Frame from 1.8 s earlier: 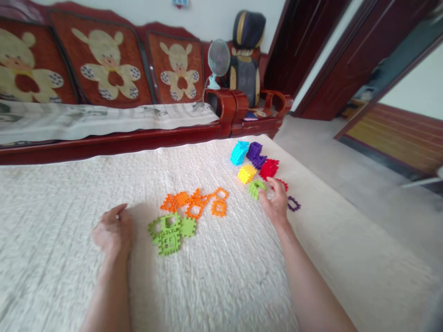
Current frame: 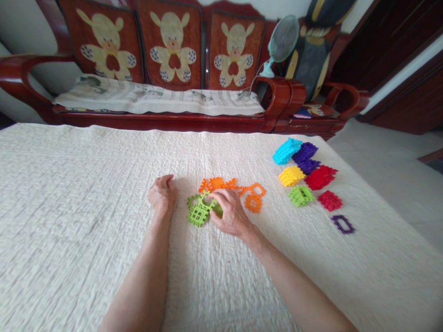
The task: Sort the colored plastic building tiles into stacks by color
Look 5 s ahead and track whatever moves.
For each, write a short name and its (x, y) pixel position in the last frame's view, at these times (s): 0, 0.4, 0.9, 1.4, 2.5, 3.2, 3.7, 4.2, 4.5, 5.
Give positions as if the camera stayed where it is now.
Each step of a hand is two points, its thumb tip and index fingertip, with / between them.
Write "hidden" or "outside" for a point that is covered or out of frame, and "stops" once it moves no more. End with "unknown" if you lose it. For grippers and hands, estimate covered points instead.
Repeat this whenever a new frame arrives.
green square frame tile: (208, 200) (243, 206) (256, 221) (258, 219) (304, 194) (304, 194) hidden hidden hidden hidden
green tile with round hole: (194, 202) (194, 202) (194, 202) (194, 202) (194, 202) (194, 202) (194, 202) (194, 202) (205, 193) (212, 188)
green triangle tile: (201, 213) (201, 213) (201, 213) (201, 213) (201, 213) (201, 213) (201, 213) (203, 212) (213, 192) (214, 187)
left hand: (169, 181)/(171, 177) (169, 181)/(171, 177) (168, 181)/(171, 177) (168, 182)/(170, 178) (167, 182)/(167, 179) (169, 182)/(171, 178) (166, 181)/(169, 176) (167, 180)/(170, 175) (182, 175)/(185, 173) (204, 204)/(214, 185)
right hand: (215, 210)/(207, 196) (250, 216)/(243, 196) (255, 231)/(261, 217) (263, 231)/(262, 214) (302, 196)/(315, 189) (295, 198)/(312, 186) (265, 211)/(261, 199) (200, 219)/(202, 204) (213, 199)/(217, 187) (217, 188)/(218, 184)

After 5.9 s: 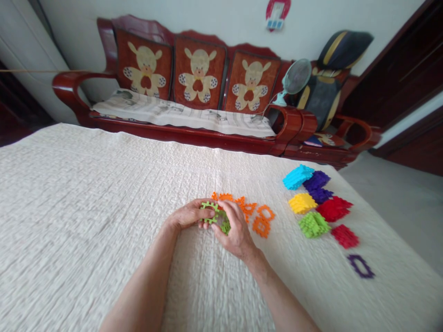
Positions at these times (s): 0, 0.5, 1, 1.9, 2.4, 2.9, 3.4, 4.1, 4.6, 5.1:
green tile with round hole: (210, 211) (218, 209) (222, 205) (269, 197) (319, 223) (317, 223) (316, 223) (318, 222) (319, 223) hidden
left hand: (217, 214)/(221, 209) (214, 203)/(215, 212) (215, 206)/(214, 212) (214, 206)/(215, 201) (214, 206)/(214, 199) (214, 205)/(213, 198) (213, 204)/(213, 198) (213, 204)/(213, 198) (213, 204)/(213, 198) (189, 183)/(191, 181)
right hand: (216, 224)/(216, 202) (228, 217)/(225, 200) (220, 215)/(229, 197) (269, 210)/(279, 196) (322, 228)/(334, 221) (321, 228)/(330, 220) (317, 228)/(329, 220) (308, 225)/(328, 216) (312, 224)/(327, 216) (314, 227)/(320, 218)

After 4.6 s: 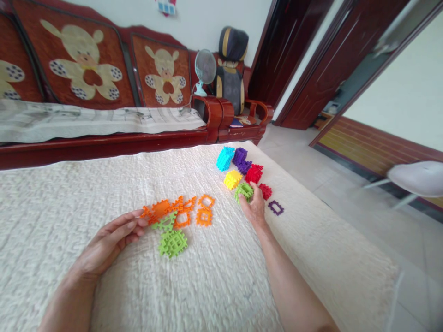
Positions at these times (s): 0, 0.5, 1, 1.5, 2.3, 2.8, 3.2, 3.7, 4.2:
green window grid tile: (173, 243) (173, 243) (173, 243) (191, 236) (190, 237) (232, 197) (244, 191) stops
left hand: (138, 223)/(141, 214) (92, 214)/(96, 208) (94, 214)/(93, 213) (96, 213)/(96, 212) (98, 212)/(98, 212) (102, 214)/(99, 211) (104, 216)/(101, 212) (99, 212)/(101, 212) (102, 217)/(101, 212)
right hand: (240, 194)/(248, 183) (239, 197)/(241, 188) (183, 252)/(172, 239) (196, 228)/(184, 225) (185, 250)/(192, 233) (232, 207)/(236, 194) (247, 193)/(250, 183) (248, 193)/(251, 184) (194, 235)/(182, 227)

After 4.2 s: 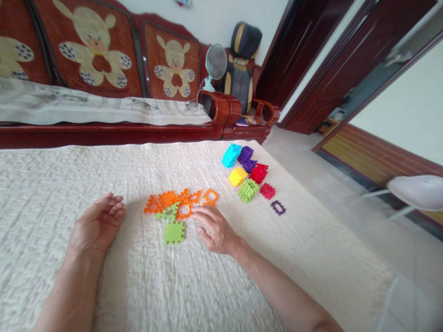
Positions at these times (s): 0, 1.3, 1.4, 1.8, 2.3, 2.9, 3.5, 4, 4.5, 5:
solid green square tile: (174, 232) (173, 231) (174, 232) (184, 225) (180, 233) (179, 226) (208, 241) (209, 241) (211, 243) (251, 201)
left hand: (112, 201)/(111, 197) (113, 200)/(111, 196) (113, 201)/(111, 196) (112, 200)/(112, 196) (113, 200)/(113, 196) (136, 209)/(136, 206) (119, 291)/(126, 272) (120, 295)/(126, 276) (120, 270)/(123, 255) (119, 257)/(120, 247)
right hand: (201, 227)/(190, 218) (181, 237)/(174, 231) (184, 235)/(175, 231) (193, 223)/(184, 219) (191, 227)/(179, 229) (188, 224)/(180, 226) (223, 241)/(210, 237) (206, 253)/(218, 230) (214, 254)/(214, 236) (250, 212)/(255, 198)

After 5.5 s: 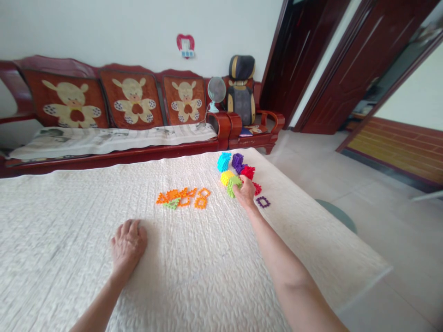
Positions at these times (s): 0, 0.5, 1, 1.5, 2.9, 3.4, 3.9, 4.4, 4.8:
green triangle tile: (173, 204) (173, 204) (170, 203) (194, 207) (214, 218) (234, 182) hidden hidden hidden
right hand: (236, 184)/(241, 176) (210, 220)/(204, 217) (178, 204)/(169, 202) (198, 214)/(194, 202) (213, 223)/(215, 212) (232, 182)/(238, 178) (213, 219)/(211, 210) (214, 220)/(211, 217) (215, 220)/(211, 216)

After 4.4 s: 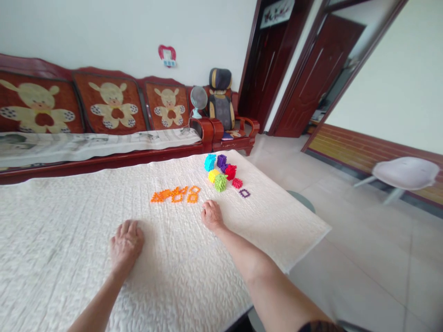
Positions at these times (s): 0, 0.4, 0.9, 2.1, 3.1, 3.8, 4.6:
orange square window tile: (192, 197) (192, 197) (192, 197) (192, 197) (191, 200) (190, 201) (194, 188)
left hand: (138, 228)/(139, 224) (138, 229)/(140, 226) (138, 228)/(141, 224) (145, 207)/(146, 205) stops
right hand: (205, 212)/(202, 209) (206, 211)/(202, 209) (205, 211)/(201, 210) (206, 210)/(202, 209) (193, 203)/(193, 195) (191, 205)/(191, 197) (196, 182)/(197, 180)

